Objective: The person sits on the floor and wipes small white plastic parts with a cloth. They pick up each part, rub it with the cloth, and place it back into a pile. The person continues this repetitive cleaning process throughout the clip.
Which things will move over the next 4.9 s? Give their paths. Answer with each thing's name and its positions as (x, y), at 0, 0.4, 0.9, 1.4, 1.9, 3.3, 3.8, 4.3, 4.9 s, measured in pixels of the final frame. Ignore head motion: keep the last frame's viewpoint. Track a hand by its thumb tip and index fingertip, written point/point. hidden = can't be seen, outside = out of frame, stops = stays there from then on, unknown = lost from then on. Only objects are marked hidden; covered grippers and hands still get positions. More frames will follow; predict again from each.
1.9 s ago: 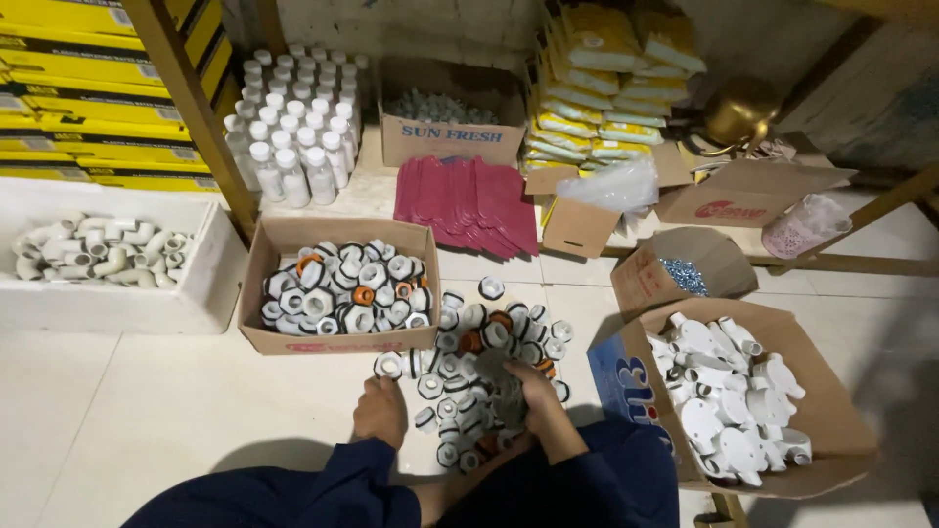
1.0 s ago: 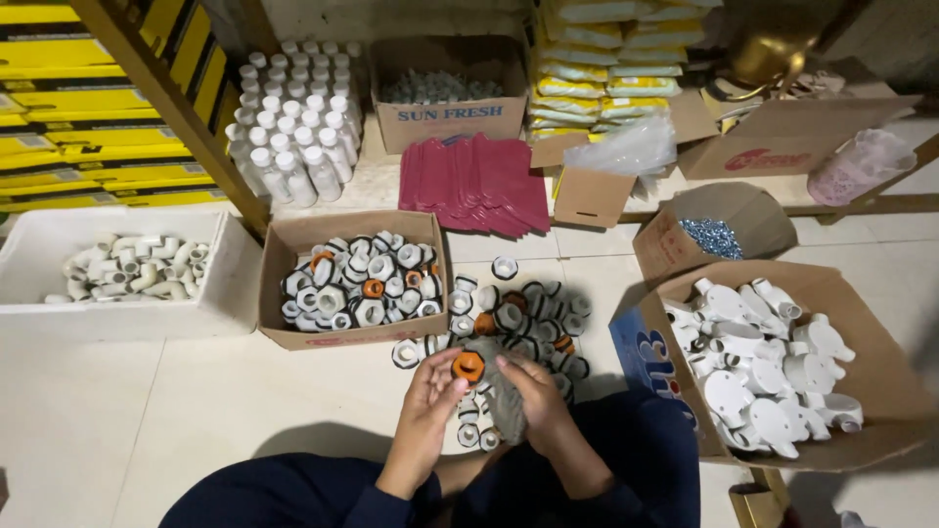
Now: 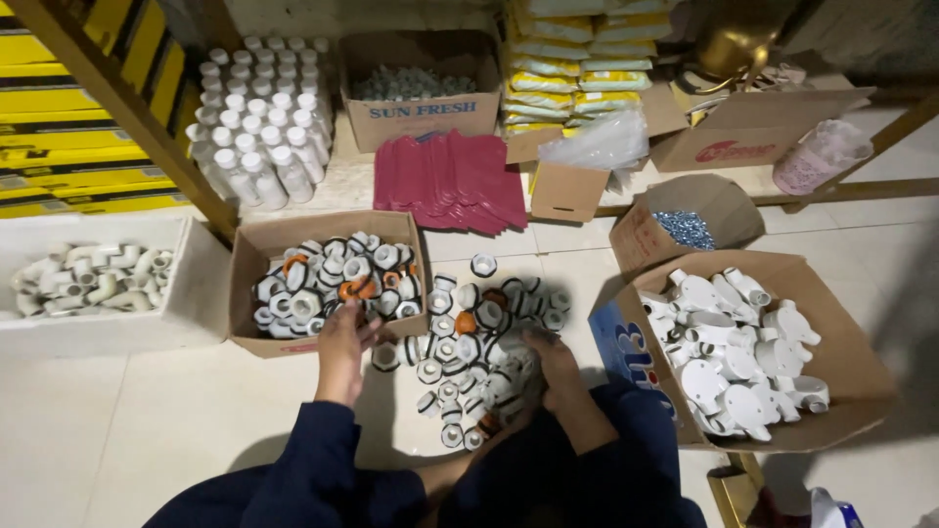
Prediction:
grey cloth: (521, 367) (531, 341) (508, 345) (476, 377) (490, 357) (456, 385) (436, 416) (460, 397) (431, 391)
white hexagonal plastic fitting: hidden hidden hidden hidden (438, 353) (426, 397) (422, 391) (416, 405) (414, 416)
left hand: (350, 299)/(359, 305) (437, 426)/(417, 417) (421, 407)/(415, 408) (401, 410)/(375, 392) (438, 375)/(449, 355) (408, 378)/(436, 403) (394, 377)/(413, 366) (396, 372)/(422, 397) (408, 382)/(436, 382)
right hand: (518, 324)/(532, 331) (547, 331)/(546, 331) (515, 347)/(512, 335) (471, 382)/(469, 370) (478, 355)/(494, 338) (468, 407)/(431, 393) (433, 433)/(419, 420) (430, 415)/(443, 372) (443, 420)/(422, 400)

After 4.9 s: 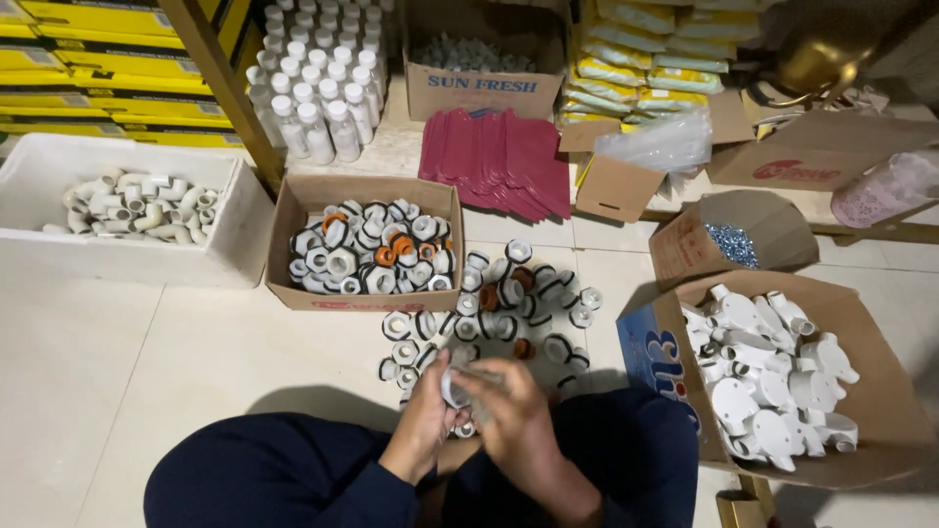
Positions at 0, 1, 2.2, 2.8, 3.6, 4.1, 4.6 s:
grey cloth: (467, 367) (515, 383) (474, 372) (515, 393) (525, 371) (516, 386) (466, 384)
white hexagonal plastic fitting: (455, 387) (362, 237) stops
white hexagonal plastic fitting: hidden hidden (459, 373) (454, 349) hidden hidden hidden
small white plastic fitting: hidden hidden hidden hidden hidden (458, 372) (453, 393)
left hand: (442, 354)/(467, 359) (427, 374)/(424, 369) (456, 346)/(467, 357) (462, 370)/(458, 324) (426, 309)/(412, 291) (467, 382)/(454, 369) (451, 373)/(453, 396)
right hand: (474, 397)/(457, 374) (514, 348)/(523, 357) (497, 388)/(473, 358) (529, 381)/(517, 360) (524, 344)/(546, 343) (513, 345)/(518, 345) (484, 401)/(462, 381)

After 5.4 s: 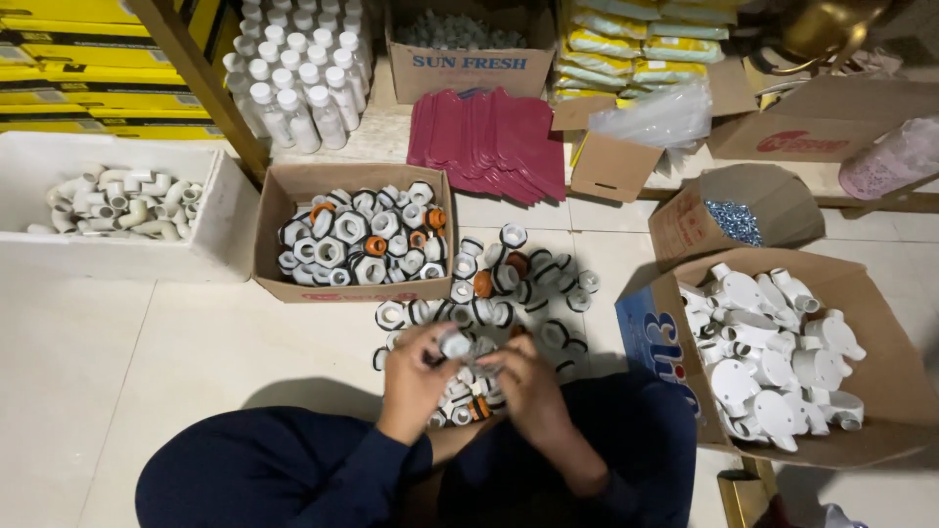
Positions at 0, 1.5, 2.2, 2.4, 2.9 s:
grey cloth: (491, 358) (521, 348) (459, 354) (460, 370) (460, 395)
white hexagonal plastic fitting: hidden (449, 343) (448, 373) (450, 379) (459, 355)
left hand: (462, 357)/(458, 325) (461, 359)/(451, 347) (447, 347)/(469, 354) (450, 349)/(478, 354) (432, 339)/(455, 337)
right hand: (501, 370)/(481, 367) (521, 328)/(522, 342) (458, 390)/(443, 370) (468, 402)/(451, 388) (464, 422)/(455, 415)

